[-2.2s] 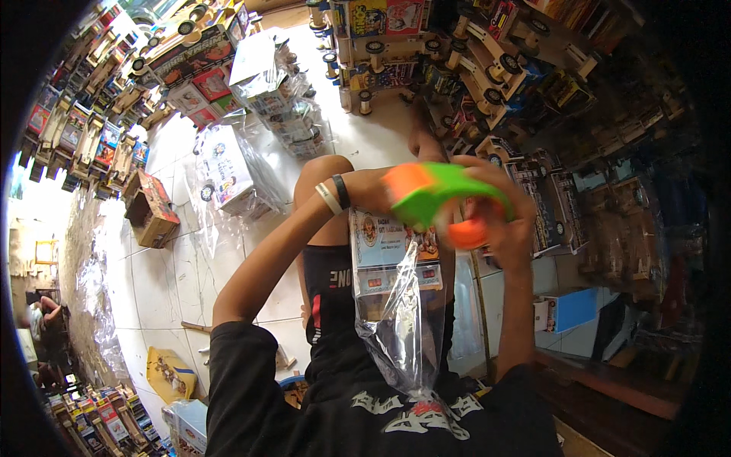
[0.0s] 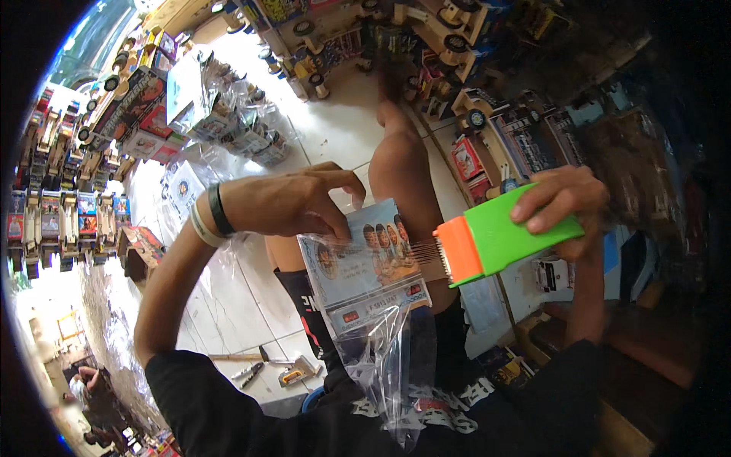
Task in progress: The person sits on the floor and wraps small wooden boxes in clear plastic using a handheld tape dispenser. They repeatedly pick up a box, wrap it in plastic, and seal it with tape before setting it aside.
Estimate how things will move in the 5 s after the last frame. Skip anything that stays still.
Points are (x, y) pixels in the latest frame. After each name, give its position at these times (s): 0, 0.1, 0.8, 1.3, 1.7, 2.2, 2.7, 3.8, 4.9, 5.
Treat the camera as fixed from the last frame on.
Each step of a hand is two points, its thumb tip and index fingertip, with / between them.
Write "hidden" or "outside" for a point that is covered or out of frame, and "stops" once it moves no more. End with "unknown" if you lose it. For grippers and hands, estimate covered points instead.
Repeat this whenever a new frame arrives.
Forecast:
green and orange tape dispenser: (503, 234) (502, 233) (487, 243) (557, 180) (554, 155) (557, 172) stops
light blue wooden toy truck in clear plastic: (371, 291) (371, 291) (368, 312) (359, 305) (353, 309) (361, 299) (374, 181) (331, 212) (338, 201) (339, 200)
left hand: (331, 244)/(340, 246) (328, 240)/(339, 243) (373, 292)/(395, 278) (411, 283)/(386, 272) (334, 372)/(357, 318) (427, 411)/(403, 413) (376, 288)/(343, 271) (274, 255)/(256, 241) (317, 201)/(319, 200) (319, 203)/(321, 202)
right hand: (518, 235)/(524, 228) (520, 234)/(527, 226) (502, 255)/(507, 245) (574, 187)/(568, 167) (560, 162)/(574, 161) (382, 356)/(355, 345) (485, 84)/(448, 100) (316, 219)/(307, 209) (333, 194)/(328, 196) (333, 194)/(327, 195)

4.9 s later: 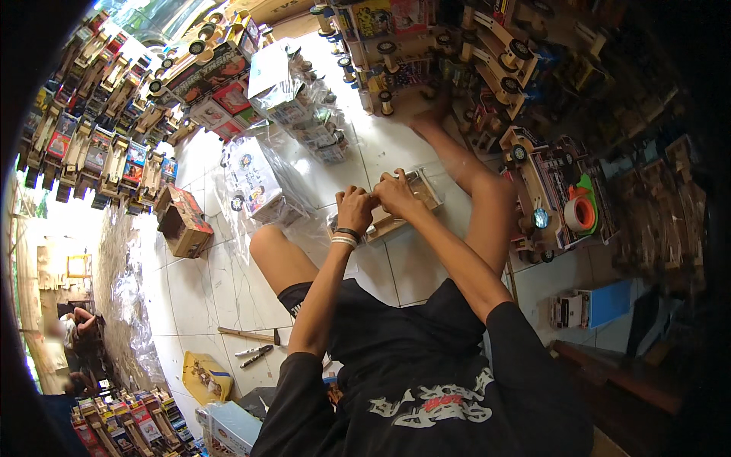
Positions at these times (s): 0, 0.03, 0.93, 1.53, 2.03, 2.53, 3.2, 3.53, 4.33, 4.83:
green and orange tape dispenser: (581, 209) (581, 209) (581, 209) (581, 209) (581, 209) (579, 201) (392, 156) (360, 177) (374, 170) (373, 172)
right hand: (383, 200)/(377, 201) (383, 200)/(377, 200) (384, 199)/(384, 197) (374, 208)/(371, 199) (377, 207)/(375, 208) (579, 197)/(600, 196) (401, 148)/(398, 139) (356, 170)/(360, 162) (380, 155)/(380, 159) (379, 158)/(378, 162)

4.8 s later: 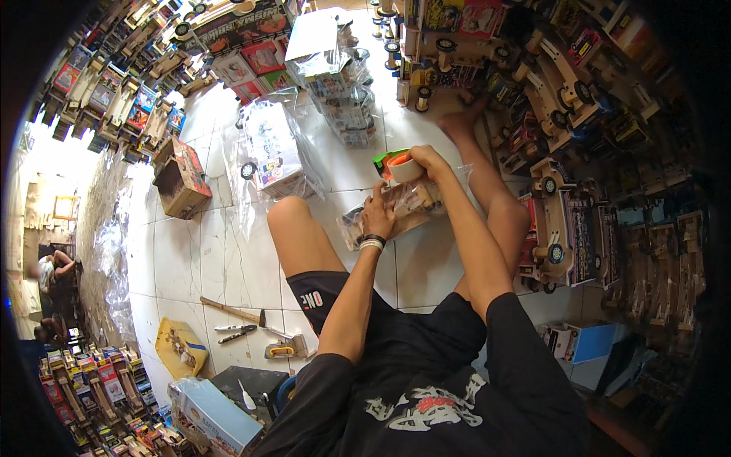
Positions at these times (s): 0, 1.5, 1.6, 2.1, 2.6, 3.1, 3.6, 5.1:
left hand: (391, 204)/(384, 183) (391, 208)/(391, 179) (392, 208)/(392, 179) (392, 207)/(394, 182) (391, 211)/(400, 185) (393, 210)/(391, 192) (386, 192)/(374, 187) (394, 208)/(391, 205)
right hand: (406, 154)/(404, 158) (401, 159)/(394, 154) (400, 161)/(392, 155) (408, 157)/(399, 153) (407, 161)/(400, 157) (416, 152)/(412, 148) (403, 156)/(402, 157) (400, 146)/(400, 141)

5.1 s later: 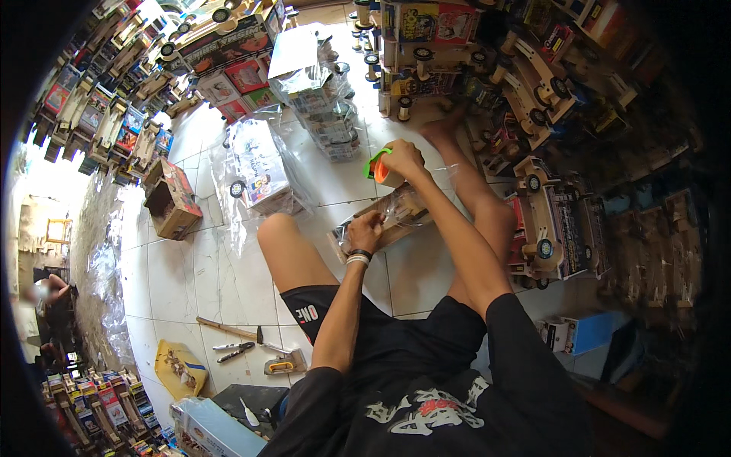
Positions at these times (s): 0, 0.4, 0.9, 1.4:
green and orange tape dispenser: (382, 168) (370, 193) (372, 194) (406, 219)
right hand: (384, 157)/(384, 151) (362, 184)/(365, 175) (371, 189)/(369, 179) (411, 229)/(405, 213)

